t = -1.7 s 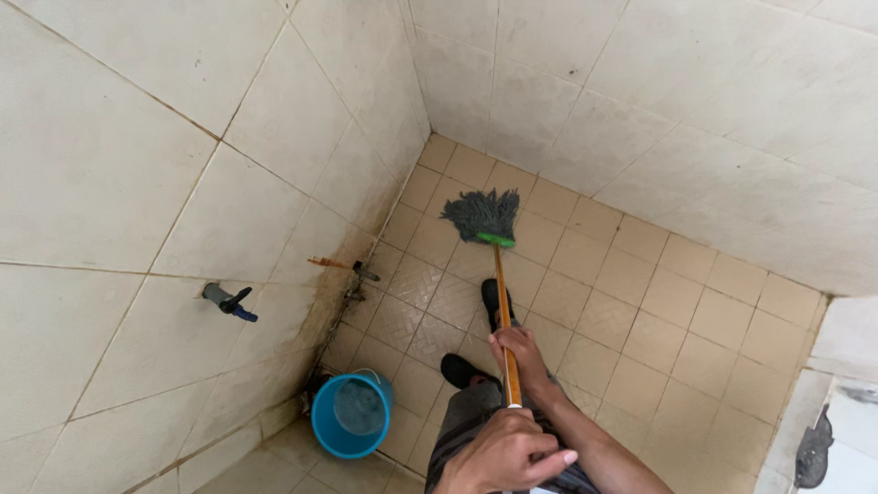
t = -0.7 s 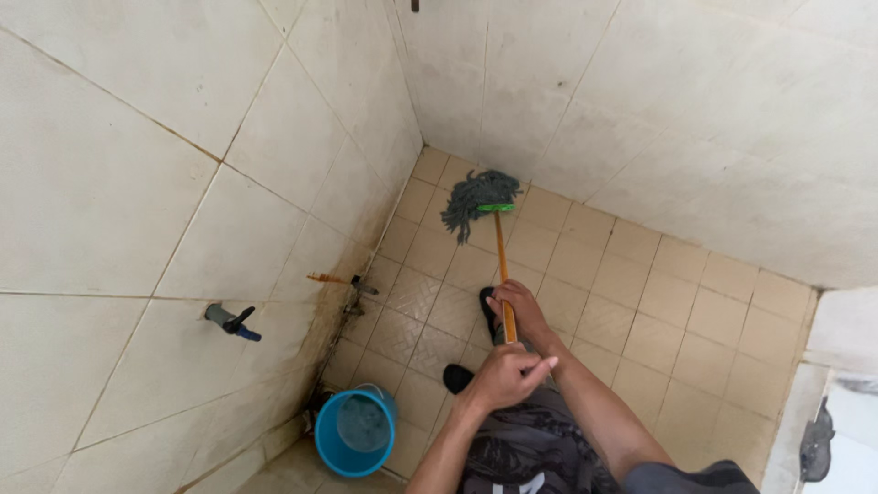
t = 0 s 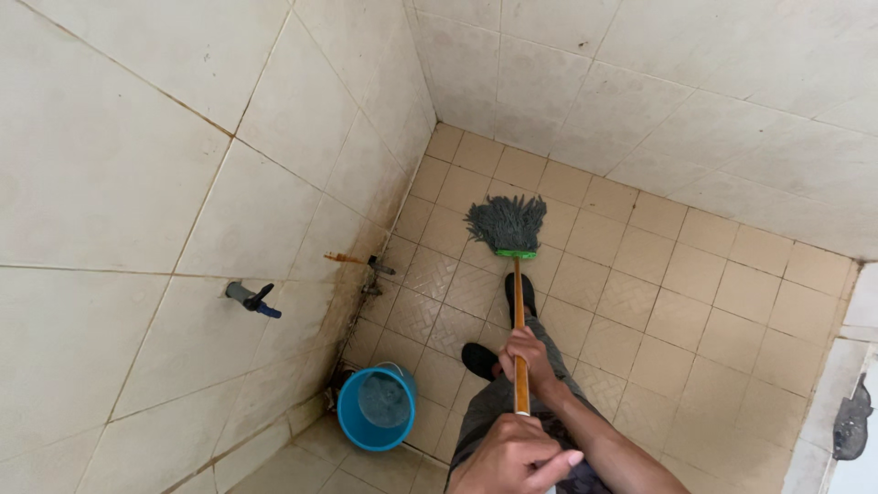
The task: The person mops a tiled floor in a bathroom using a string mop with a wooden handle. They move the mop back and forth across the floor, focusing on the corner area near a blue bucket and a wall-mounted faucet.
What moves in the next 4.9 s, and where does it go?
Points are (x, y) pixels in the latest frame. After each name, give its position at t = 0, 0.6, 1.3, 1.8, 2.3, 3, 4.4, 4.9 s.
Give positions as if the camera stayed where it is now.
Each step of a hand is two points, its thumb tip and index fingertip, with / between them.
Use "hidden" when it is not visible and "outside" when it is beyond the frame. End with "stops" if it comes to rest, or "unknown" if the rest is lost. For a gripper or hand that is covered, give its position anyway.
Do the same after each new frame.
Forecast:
string mop with wooden handle: (519, 291) (532, 246) (548, 215) (555, 301) (596, 288) (649, 214) (644, 285) (605, 232)
left hand: (575, 456)/(541, 470) (597, 397)/(570, 408) (606, 356)/(576, 370) (621, 475)/(577, 479) (700, 470)/(654, 480) (780, 344)/(743, 359) (830, 428)/(783, 446) (740, 350)/(721, 370)
right hand: (501, 347)/(518, 360) (517, 298)/(530, 312) (530, 278)/(538, 286) (531, 356)/(548, 368) (577, 343)/(594, 358) (634, 275)/(636, 274) (637, 347)/(658, 352) (603, 301)/(611, 296)

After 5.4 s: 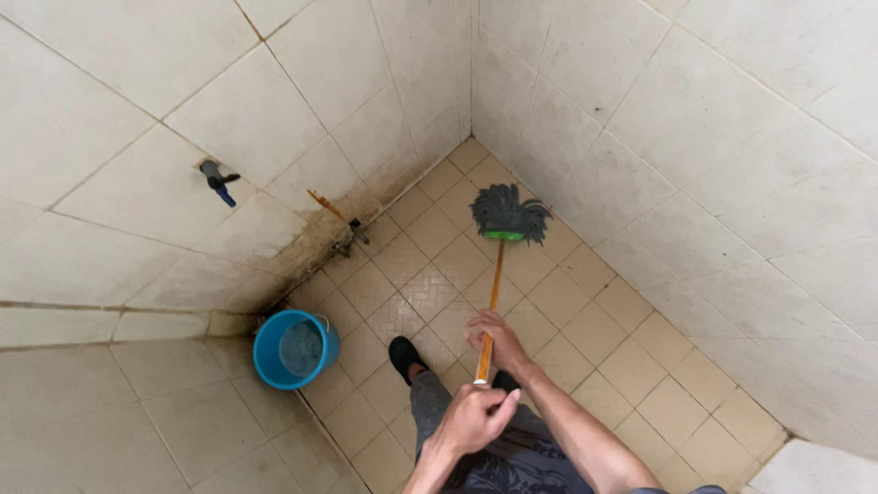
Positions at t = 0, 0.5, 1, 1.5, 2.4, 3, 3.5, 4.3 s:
string mop with wooden handle: (498, 272) (525, 352) (534, 350) (514, 311) (494, 294) (501, 253) (490, 246) (471, 310)
left hand: (517, 395)/(495, 413) outside outside (586, 474)/(547, 480) (536, 403)/(521, 424) (538, 387)/(520, 399) (513, 367)/(501, 386) (528, 425)/(510, 440)
right hand: (469, 338)/(473, 331) (496, 421)/(511, 420) (498, 438)/(525, 440) (494, 381)/(514, 392) (470, 345)/(488, 363) (478, 328)/(494, 339) (462, 332)/(470, 334) (456, 386)/(479, 400)

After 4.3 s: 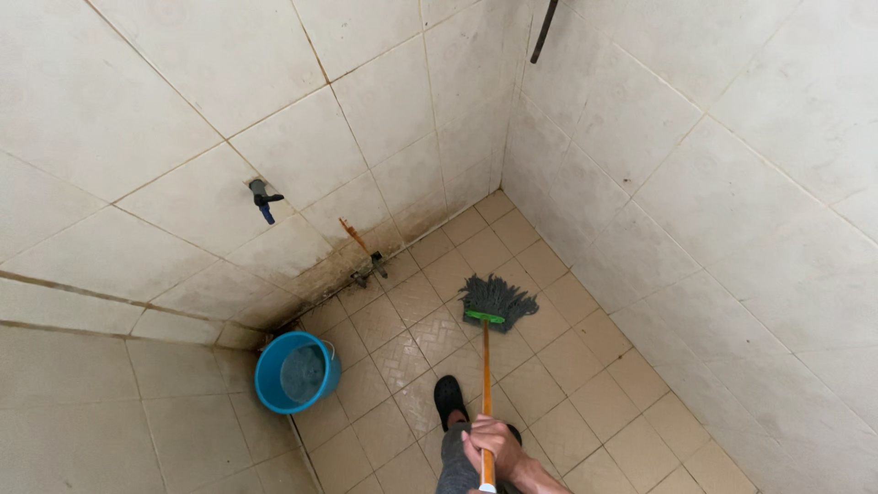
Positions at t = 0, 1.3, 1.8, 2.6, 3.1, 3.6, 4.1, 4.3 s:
string mop with wooden handle: (487, 358) (416, 321) (408, 332) (432, 223) (397, 266) (374, 335) (388, 294) (395, 263)
left hand: (530, 486)/outside (427, 437)/(411, 455) unknown
right hand: (463, 433)/(484, 451) (382, 399)/(399, 412) (378, 403)/(396, 419) (412, 300)/(418, 301) (374, 345)/(387, 345) (357, 396)/(374, 408) (377, 371)/(387, 372) (387, 344)/(396, 343)

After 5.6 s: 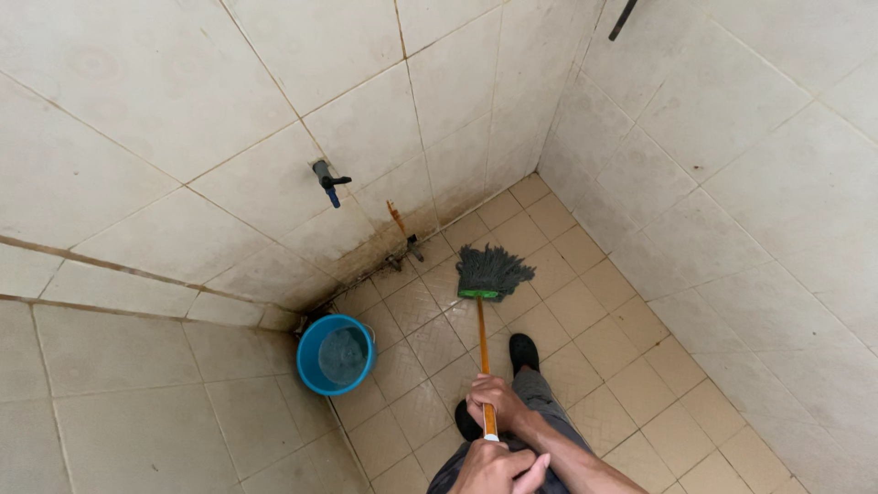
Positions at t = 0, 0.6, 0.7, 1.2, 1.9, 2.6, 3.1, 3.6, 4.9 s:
string mop with wooden handle: (483, 331) (490, 268) (491, 243) (484, 251) (465, 333) (464, 263) (468, 244) (485, 314) (480, 266)
left hand: (543, 459)/(522, 472) (548, 382)/(528, 396) (540, 351)/(523, 368) (512, 336)/(502, 358) (512, 441)/(493, 464) (523, 370)/(504, 386) (525, 343)/(511, 364) (529, 416)/(514, 438) (538, 378)/(518, 394)
right hand: (468, 401)/(486, 406) (483, 351)/(496, 349) (485, 331)/(495, 328) (467, 325)/(479, 326) (448, 406)/(464, 410) (462, 344)/(475, 343) (469, 327)/(478, 327) (471, 386)/(480, 388) (478, 345)/(487, 345)

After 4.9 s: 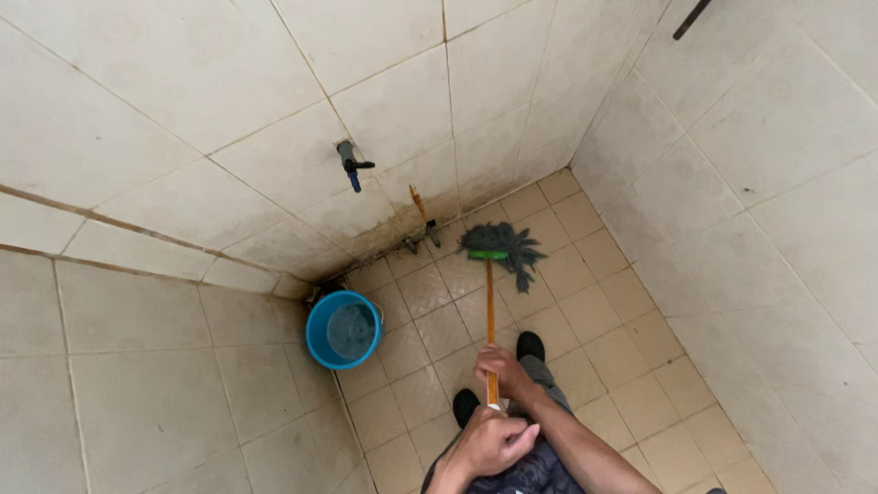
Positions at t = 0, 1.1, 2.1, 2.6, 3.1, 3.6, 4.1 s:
string mop with wooden handle: (490, 294) (469, 347) (459, 280) (477, 331) (495, 374) (511, 334) (519, 323)
left hand: (536, 432)/(513, 444) (512, 478)/outside (489, 390)/(477, 406) (511, 463)/(492, 481) outside (574, 490)/(557, 491) (563, 434)/(560, 442)
right hand: (478, 373)/(488, 375) (447, 413)/(461, 417) (451, 358)/(459, 357) (461, 403)/(474, 405) (478, 430)/(495, 441) (493, 389)/(511, 403) (496, 384)/(515, 387)

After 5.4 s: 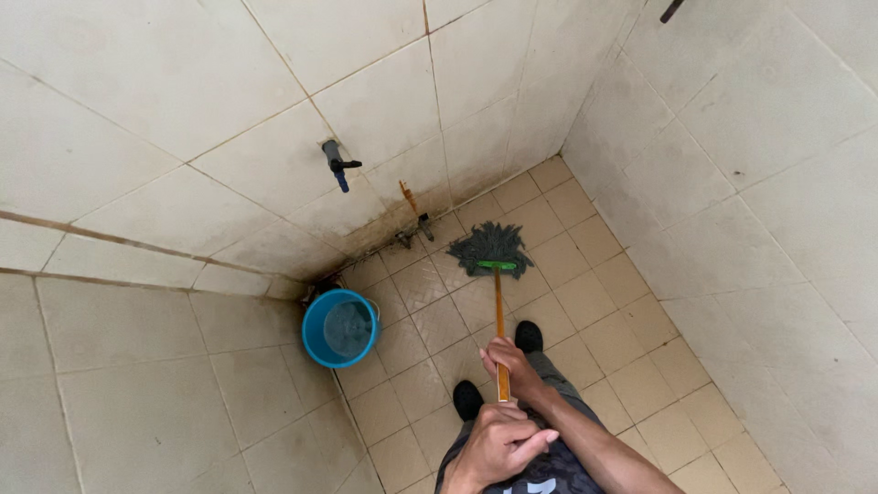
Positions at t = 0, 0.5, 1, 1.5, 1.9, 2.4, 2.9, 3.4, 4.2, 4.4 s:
string mop with wooden handle: (499, 301) (509, 225) (517, 275) (502, 362) (506, 327) (530, 217) (554, 215) (557, 308) (594, 277) (607, 225)
left hand: (554, 433)/(535, 444) (559, 348)/(539, 359) (568, 408)/(548, 420) outside (557, 480)/(527, 486) (571, 339)/(545, 348) (590, 318)/(569, 334) (602, 420)/(572, 439) (664, 412)/(631, 414) (675, 349)/(639, 354)
right hand: (479, 352)/(496, 362) (497, 300)/(507, 300) (505, 346)/(516, 347) (480, 412)/(497, 420) (485, 381)/(499, 391) (512, 291)/(523, 292) (534, 287)/(543, 287) (527, 372)/(543, 374) (564, 330)/(580, 342) (580, 295)/(596, 300)

